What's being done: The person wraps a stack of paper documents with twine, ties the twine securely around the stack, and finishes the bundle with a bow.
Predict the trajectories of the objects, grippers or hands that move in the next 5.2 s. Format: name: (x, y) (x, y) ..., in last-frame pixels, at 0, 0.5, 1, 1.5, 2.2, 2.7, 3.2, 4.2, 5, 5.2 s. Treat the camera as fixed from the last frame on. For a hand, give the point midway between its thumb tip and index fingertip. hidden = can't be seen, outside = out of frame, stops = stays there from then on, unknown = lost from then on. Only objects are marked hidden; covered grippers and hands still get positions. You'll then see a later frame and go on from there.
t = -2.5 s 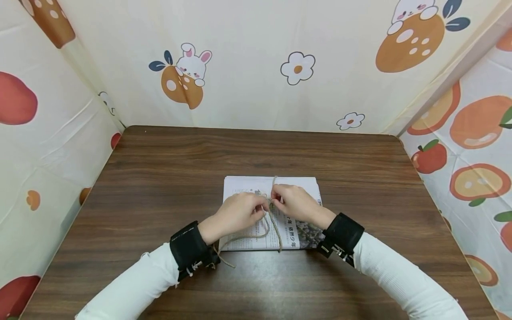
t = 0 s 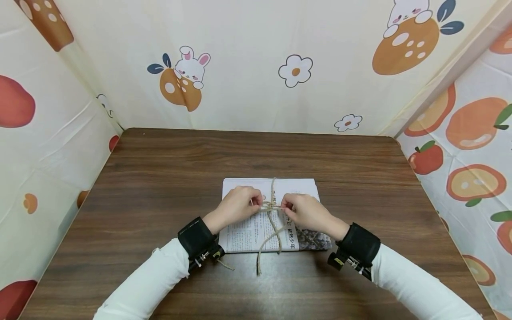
left hand: (258, 208) (259, 211) (260, 213) (262, 215) (264, 215) (263, 216) (262, 204) (266, 205) stops
right hand: (285, 212) (294, 204) (304, 197) (291, 204) (284, 216) (287, 205) (287, 205) (287, 204) (278, 204) (277, 205)

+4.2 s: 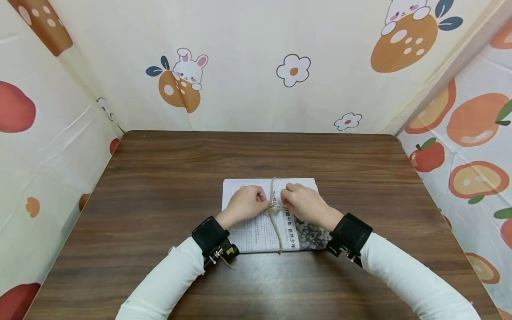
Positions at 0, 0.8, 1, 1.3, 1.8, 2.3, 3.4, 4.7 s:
left hand: (266, 205) (268, 206) (268, 207) (270, 210) (272, 211) (271, 209) (259, 210) (244, 212)
right hand: (287, 204) (278, 204) (277, 206) (276, 208) (275, 207) (275, 207) (287, 202) (293, 199)

